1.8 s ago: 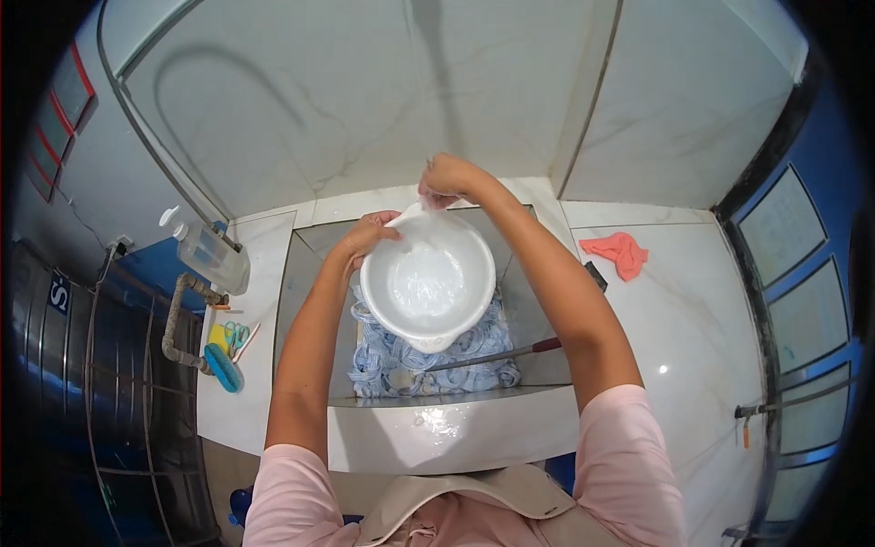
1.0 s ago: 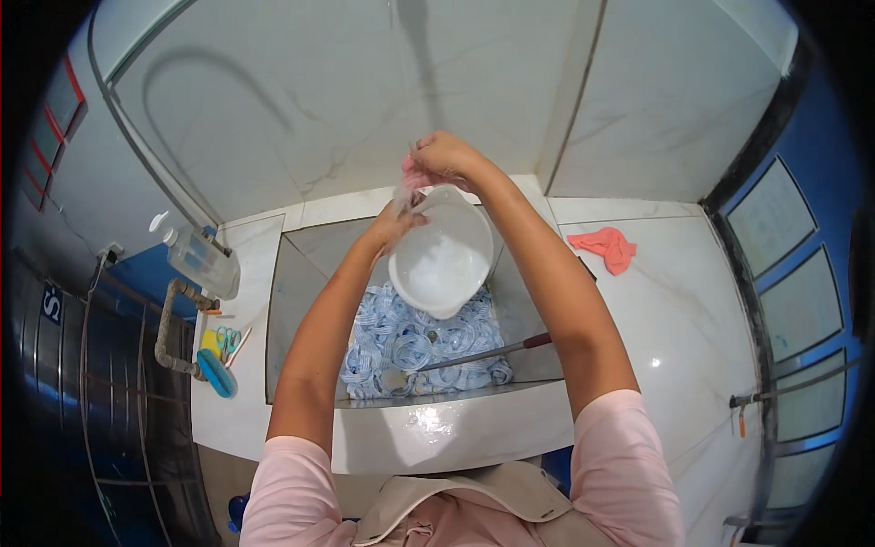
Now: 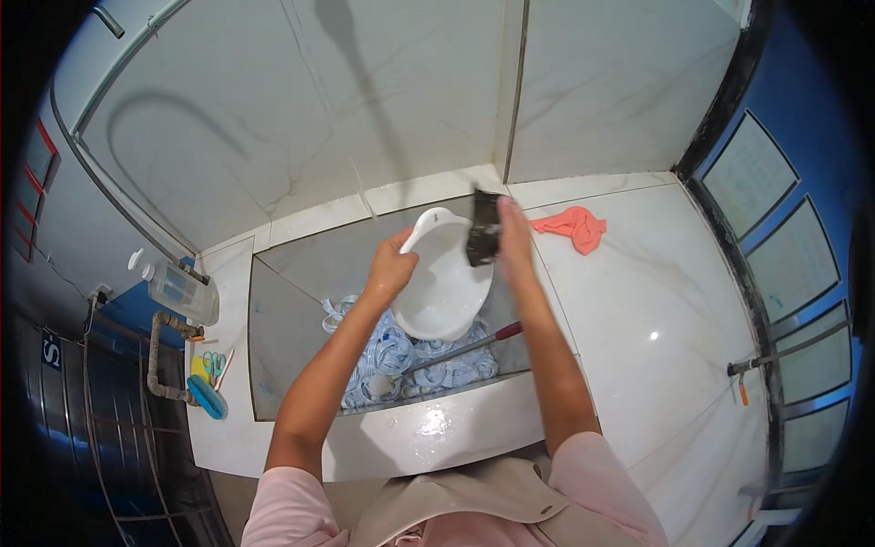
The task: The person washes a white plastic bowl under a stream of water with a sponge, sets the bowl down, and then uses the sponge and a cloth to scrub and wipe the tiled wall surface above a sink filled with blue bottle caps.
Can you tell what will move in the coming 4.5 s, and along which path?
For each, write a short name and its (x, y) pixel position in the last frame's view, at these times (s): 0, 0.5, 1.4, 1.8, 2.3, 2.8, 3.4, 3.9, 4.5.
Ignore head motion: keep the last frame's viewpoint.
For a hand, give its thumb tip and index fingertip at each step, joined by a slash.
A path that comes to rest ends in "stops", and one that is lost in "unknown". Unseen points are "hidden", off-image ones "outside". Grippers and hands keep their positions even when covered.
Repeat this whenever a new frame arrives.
white plastic bowl: (440, 278) (420, 291) (437, 295) (441, 293) (439, 297) (429, 299) (390, 255) (376, 261) (389, 254)
black scouring sponge: (483, 228) (418, 228) (385, 229) (438, 205) (419, 204) (411, 216) (411, 201) (401, 202) (440, 205)
left hand: (414, 259)/(423, 234) (397, 276)/(398, 238) (402, 281)/(407, 247) (407, 281)/(414, 246) (409, 276)/(418, 249) (403, 275)/(410, 240) (381, 296)/(395, 252) stops
right hand: (498, 201)/(484, 199) (438, 189)/(418, 197) (419, 190)/(416, 195) (436, 182)/(432, 184) (420, 177)/(427, 183) (422, 184)/(425, 193) (410, 189)/(413, 195) (418, 189)/(426, 193) (452, 176)/(446, 191)

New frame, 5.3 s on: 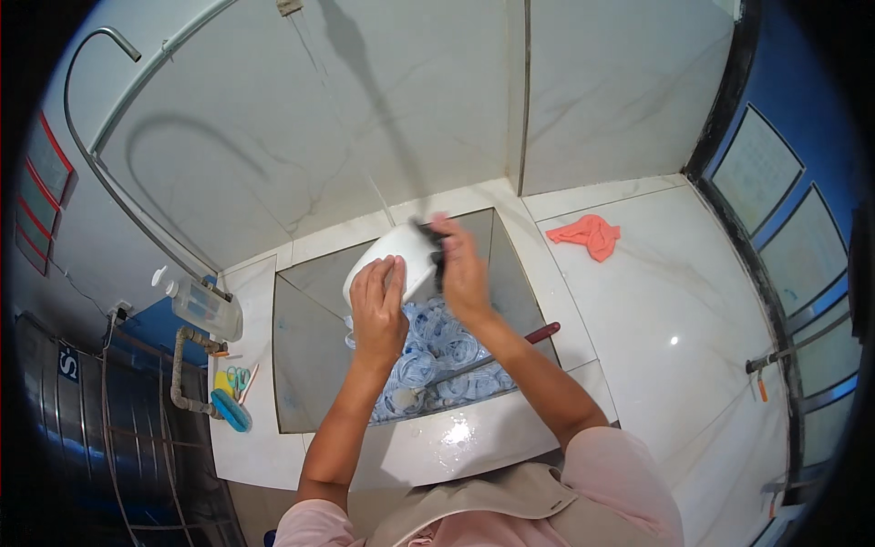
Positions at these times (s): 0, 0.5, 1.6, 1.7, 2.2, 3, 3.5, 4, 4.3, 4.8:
white plastic bowl: (392, 268) (393, 267) (406, 270) (415, 277) (425, 291) (363, 291) (387, 276) (430, 261) (426, 251) (398, 255)
black scouring sponge: (433, 246) (440, 262) (451, 256) (513, 231) (558, 260) stops
left hand: (388, 293)/(404, 257) (397, 289)/(407, 257) (383, 296)/(397, 260) (380, 293)/(396, 259) (394, 264)/(400, 246) (322, 291)/(321, 271) (348, 270)/(345, 257) (409, 216)/(404, 198) (382, 229)/(373, 218) (380, 280)/(401, 281)
right hand: (450, 238)/(447, 219) (443, 259)/(434, 246) (461, 255)/(454, 236) (517, 238)/(514, 221) (385, 226)/(385, 231) (390, 204)/(387, 214) (378, 206)/(374, 218) (383, 200)/(379, 211) (386, 200)/(383, 208) (376, 196)/(374, 206)

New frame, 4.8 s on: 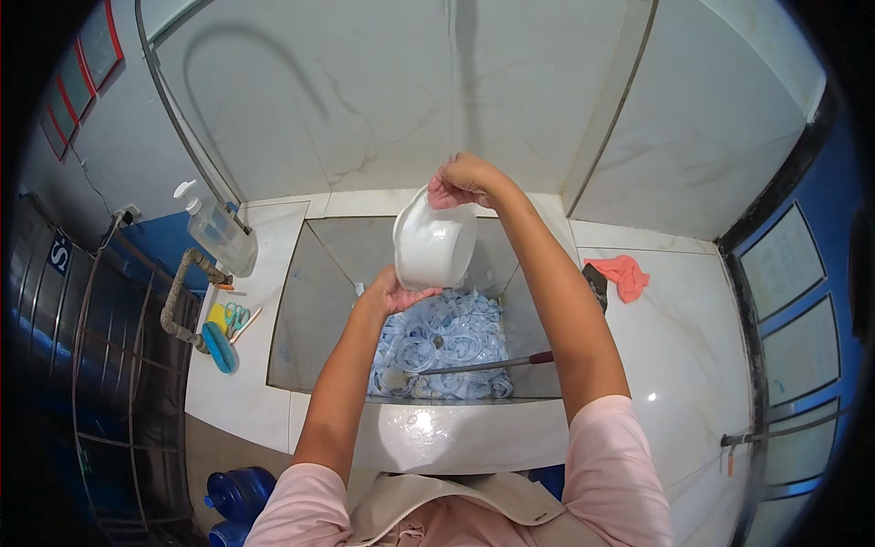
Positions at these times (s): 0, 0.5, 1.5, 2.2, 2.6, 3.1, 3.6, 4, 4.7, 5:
white plastic bowl: (435, 239) (441, 276) (496, 269) (489, 287) (479, 291) (476, 303) (480, 308) (481, 317) (489, 298) (503, 280)
black scouring sponge: (596, 286) (596, 286) (574, 261) (504, 234) (495, 247) (486, 259) (492, 263) (492, 283) (534, 267) (560, 282)
left hand: (411, 258)/(431, 266) (432, 253)/(427, 275) (500, 227)/(504, 238) (470, 231)/(483, 238) (475, 247)/(484, 255) (455, 242)/(481, 256) (458, 243)/(490, 262) (464, 248)/(496, 270) (483, 258)/(487, 267) (475, 220)/(480, 227)
right hand: (439, 175)/(434, 185) (436, 179)/(430, 186) (565, 260)/(562, 266) (493, 230)/(495, 220) (490, 249)/(491, 242) (481, 267)/(483, 260) (494, 262)/(494, 260) (495, 272)/(496, 264) (526, 259)/(515, 261) (557, 286)/(546, 270)

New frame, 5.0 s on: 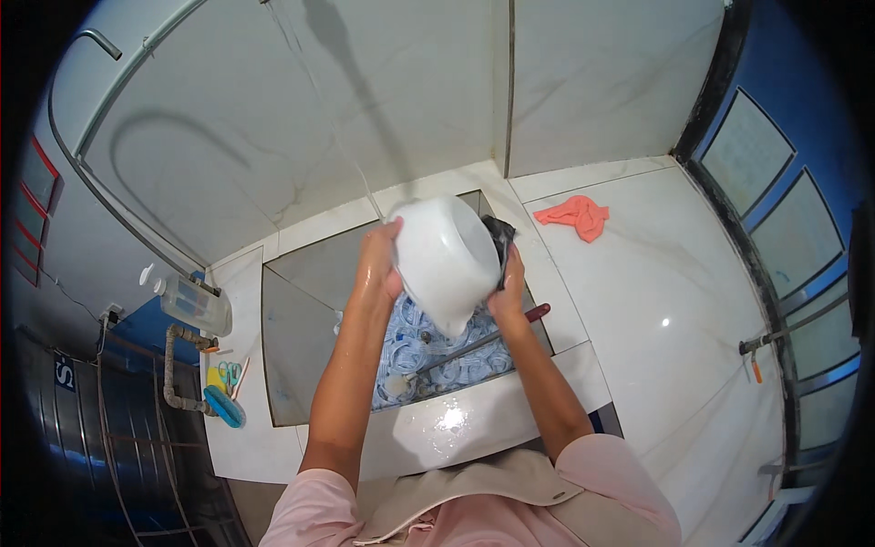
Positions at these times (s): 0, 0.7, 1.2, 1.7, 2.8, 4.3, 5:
white plastic bowl: (446, 261) (435, 240) (437, 285) (443, 290) (449, 206) (413, 244) (362, 253)
black scouring sponge: (499, 245) (433, 238) (441, 242) (459, 249) (475, 259) (539, 226) (555, 244)
left hand: (399, 213)/(409, 218) (403, 214)/(424, 243) (433, 286)/(430, 289) (432, 307)/(427, 305) (469, 248)/(468, 253) (405, 195)/(402, 205) (321, 210)/(330, 220)
right hand: (507, 249)/(492, 237) (427, 247)/(429, 219) (437, 240)/(437, 241) (441, 254)/(439, 261) (487, 255)/(473, 247) (516, 226)/(520, 225) (360, 179)/(358, 187)

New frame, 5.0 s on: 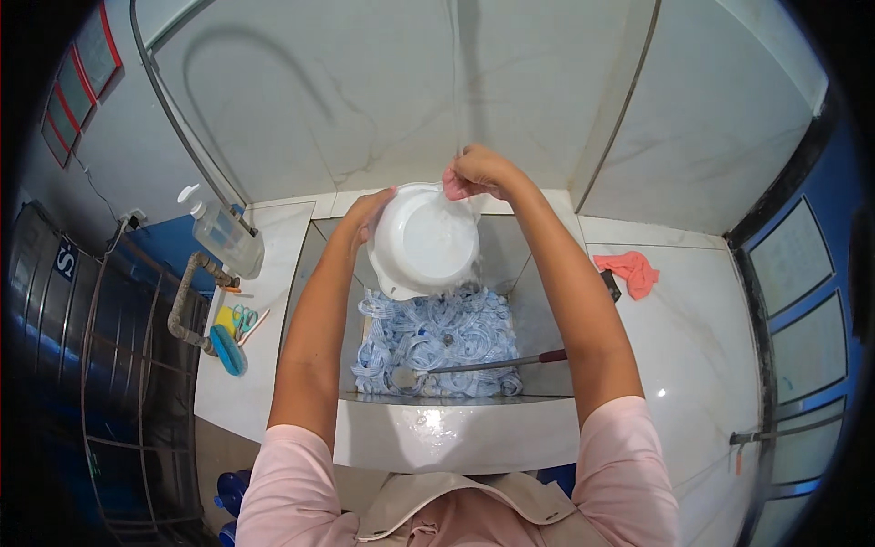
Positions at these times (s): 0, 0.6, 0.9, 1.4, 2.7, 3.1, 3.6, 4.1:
white plastic bowl: (424, 242) (453, 246) (472, 247) (459, 232) (451, 267) (454, 257) (460, 248) (475, 207)
left hand: (397, 187)/(400, 199) (440, 185)/(450, 197) (470, 190)/(471, 194) (442, 263)/(445, 252) (462, 223)/(460, 222) (445, 220)/(436, 207) (267, 341)/(239, 306) (264, 330)/(245, 302)
right hand: (452, 171)/(447, 178) (447, 177)/(443, 185) (452, 160)/(447, 167) (453, 164)/(448, 171) (444, 174)/(436, 183) (446, 223)/(465, 227) (457, 243)/(457, 226) (475, 241)/(471, 226)

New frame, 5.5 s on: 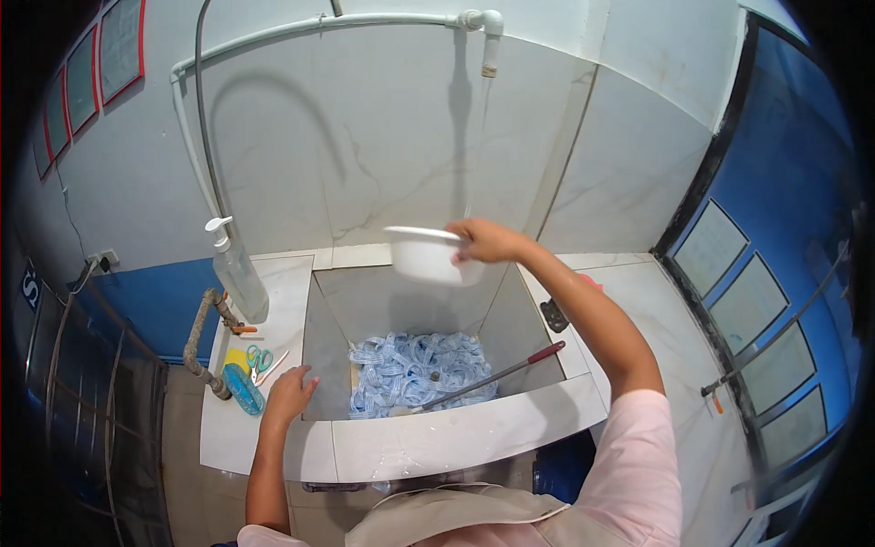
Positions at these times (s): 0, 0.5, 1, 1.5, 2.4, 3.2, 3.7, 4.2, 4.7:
white plastic bowl: (433, 254) (496, 156) (493, 294) (475, 161) (448, 172) (481, 279) (472, 258) (477, 233) (472, 296)
black scouring sponge: (555, 315) (555, 315) (555, 315) (555, 315) (555, 315) (555, 315) (576, 324) (540, 305) (335, 200)
left hand: (316, 379)/(308, 368) (342, 383)/(332, 373) (328, 429)/(319, 416) (328, 419)/(318, 407) (333, 434)/(326, 423) (460, 347)/(457, 343) (589, 352)/(582, 326) (538, 308)/(541, 306) (348, 209)/(336, 195)
right hand: (454, 254)/(448, 232) (504, 165)/(488, 152) (508, 295)/(499, 273) (485, 164)/(464, 150) (463, 176)/(444, 164) (495, 302)/(486, 291) (488, 288)/(477, 276) (500, 259)/(494, 245) (493, 327)/(491, 314)

